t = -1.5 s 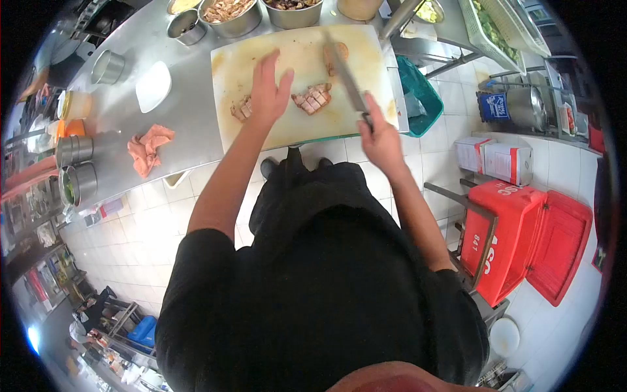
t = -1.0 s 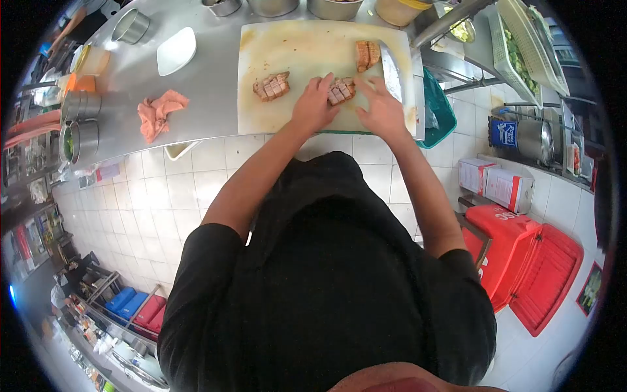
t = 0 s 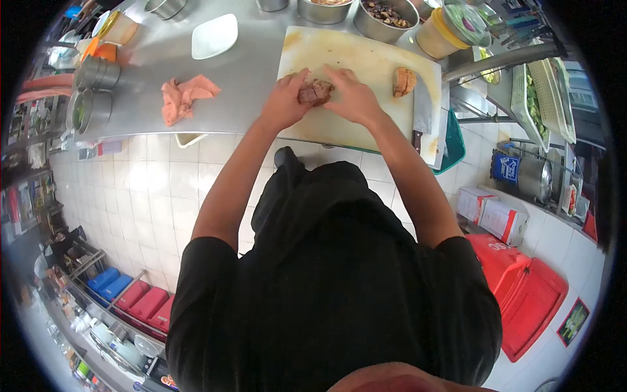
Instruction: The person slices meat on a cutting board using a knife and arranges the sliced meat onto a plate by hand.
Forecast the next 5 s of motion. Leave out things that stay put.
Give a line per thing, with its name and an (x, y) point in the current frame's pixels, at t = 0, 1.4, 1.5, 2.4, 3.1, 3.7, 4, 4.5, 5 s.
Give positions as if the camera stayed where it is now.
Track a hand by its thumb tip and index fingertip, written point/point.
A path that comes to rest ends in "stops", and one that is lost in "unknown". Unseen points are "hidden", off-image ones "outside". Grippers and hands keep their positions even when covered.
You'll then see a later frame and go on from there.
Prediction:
large knife with brown handle: (422, 112) (425, 109) (412, 105) (387, 95) (405, 87) (393, 91) (393, 91) (399, 95) (381, 93)
diced roast pork portion: (315, 93) (368, 95) stops
pale roast pork strip: (399, 81) (382, 100) stops
left hand: (310, 102)/(305, 70) (377, 108)/(381, 91) (377, 110)/(379, 92) (395, 52)/(396, 30) (402, 39)/(408, 21) (404, 47)/(407, 29) (426, 48)/(432, 32) (423, 50)/(428, 33) (409, 48)/(415, 30)
right hand: (328, 99)/(326, 69) (421, 147)/(437, 129) (411, 141)/(426, 121) (394, 132)/(398, 106) (406, 130)/(415, 104) (404, 132)/(405, 107) (405, 131)/(405, 105) (405, 135)/(411, 109) (392, 136)/(394, 109)

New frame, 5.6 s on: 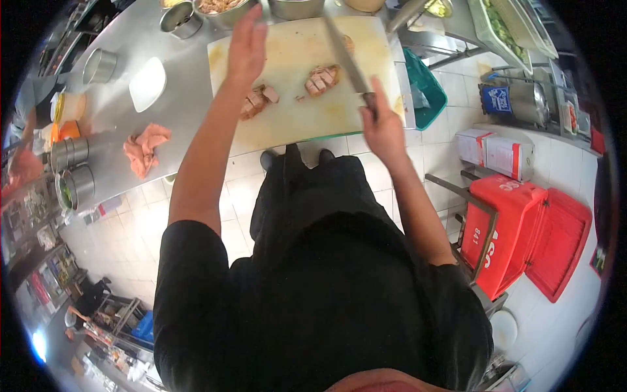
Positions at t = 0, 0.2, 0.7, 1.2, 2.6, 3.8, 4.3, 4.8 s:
large knife with brown handle: (349, 65) (377, 66) (369, 77) stops
diced roast pork portion: (259, 98) (259, 98) (219, 100) (205, 105) (230, 100) (237, 103) stops
left hand: (264, 25)/(260, 9) (217, 66)/(213, 53) (237, 108)/(225, 91) (237, 114)/(224, 94) (243, 121)/(227, 98) stops
right hand: (365, 108)/(373, 77) (381, 106)/(383, 84) (269, 97)/(274, 86) (268, 95)/(273, 89) (266, 99)/(264, 81) (260, 93)/(264, 96) (252, 96)/(257, 99) (251, 92)/(258, 99)

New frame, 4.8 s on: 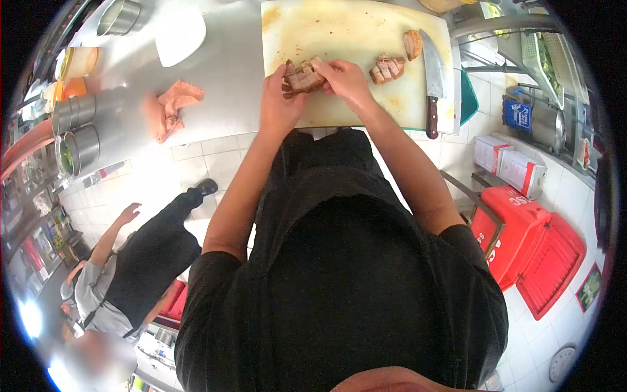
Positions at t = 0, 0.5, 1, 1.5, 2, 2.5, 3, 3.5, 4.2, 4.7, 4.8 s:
large knife with brown handle: (433, 80) (433, 80) (433, 80) (442, 79) (449, 101) (448, 80) (452, 79) (453, 90) (451, 82) (445, 72) (453, 77)
golden-brown roast pork strip: (412, 44) (412, 44) (412, 44) (412, 44) (413, 45) (422, 51) (428, 79) (432, 83) stops
left hand: (302, 95)/(284, 67) (304, 94)/(281, 65) (303, 93)/(282, 64) (417, 51)/(435, 32) (417, 51)/(417, 37) (425, 56)/(422, 41) (429, 86)/(431, 71) (438, 88)/(440, 74) stops
right hand: (316, 65)/(319, 73) (321, 64)/(320, 66) (414, 76)/(415, 69) (444, 118)/(453, 105) (452, 128)/(456, 126) (449, 108)/(454, 104) (455, 103)/(461, 102) (463, 124)/(466, 119) (463, 115)/(464, 109) (456, 106)/(459, 98) (461, 111)/(464, 104)

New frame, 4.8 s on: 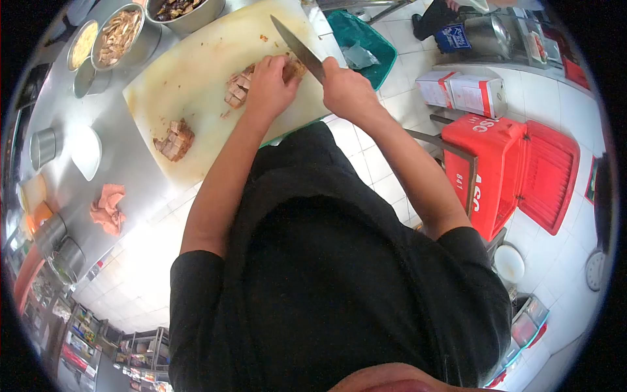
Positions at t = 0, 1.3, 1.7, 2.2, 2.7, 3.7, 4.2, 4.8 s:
large knife with brown handle: (304, 54) (298, 63) (292, 70) (284, 67) (280, 62) (276, 31) stops
golden-brown roast pork strip: (294, 69) (288, 73) (291, 72) (291, 68) (295, 66) (294, 72) (239, 91) (238, 89)
left hand: (296, 77)/(287, 62) (288, 81)/(282, 67) (284, 82)/(281, 71) (282, 80)/(281, 74) (283, 79)/(280, 70) (287, 82)/(284, 63) (239, 101)/(226, 87) (233, 109)/(229, 67)
right hand: (330, 86)/(332, 75) (326, 96)/(328, 83) (323, 104)/(325, 89) (312, 97)/(313, 80) (306, 95)/(310, 85) (297, 74)/(285, 64) (247, 89)/(239, 84) (239, 114)/(248, 62)

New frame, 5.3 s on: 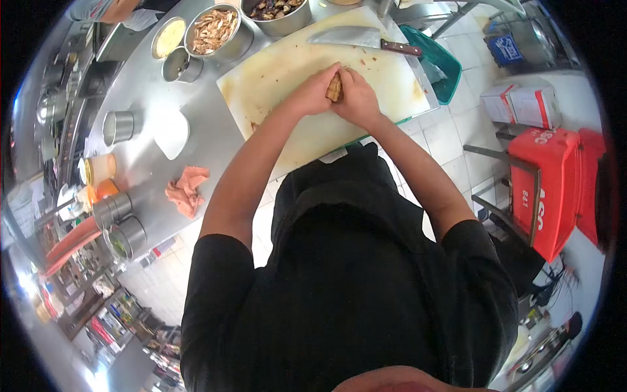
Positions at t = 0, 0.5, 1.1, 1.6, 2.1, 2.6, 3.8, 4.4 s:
golden-brown roast pork strip: (334, 88) (325, 86) (266, 127) (270, 121) (264, 119) (262, 117) (176, 132) hidden
left hand: (333, 98)/(340, 64) (319, 96)/(333, 66) (256, 135)/(275, 105) (255, 128)/(271, 100) (249, 129)/(265, 100) (250, 129)/(264, 99) (174, 144)/(156, 127) (179, 145)/(167, 131)
right hand: (331, 102)/(339, 67) (311, 98)/(327, 75) (251, 141)/(274, 111) (257, 141)/(272, 105) (254, 134)/(263, 103) (252, 135)/(261, 102) (179, 133)/(162, 127) (159, 147)/(155, 141)

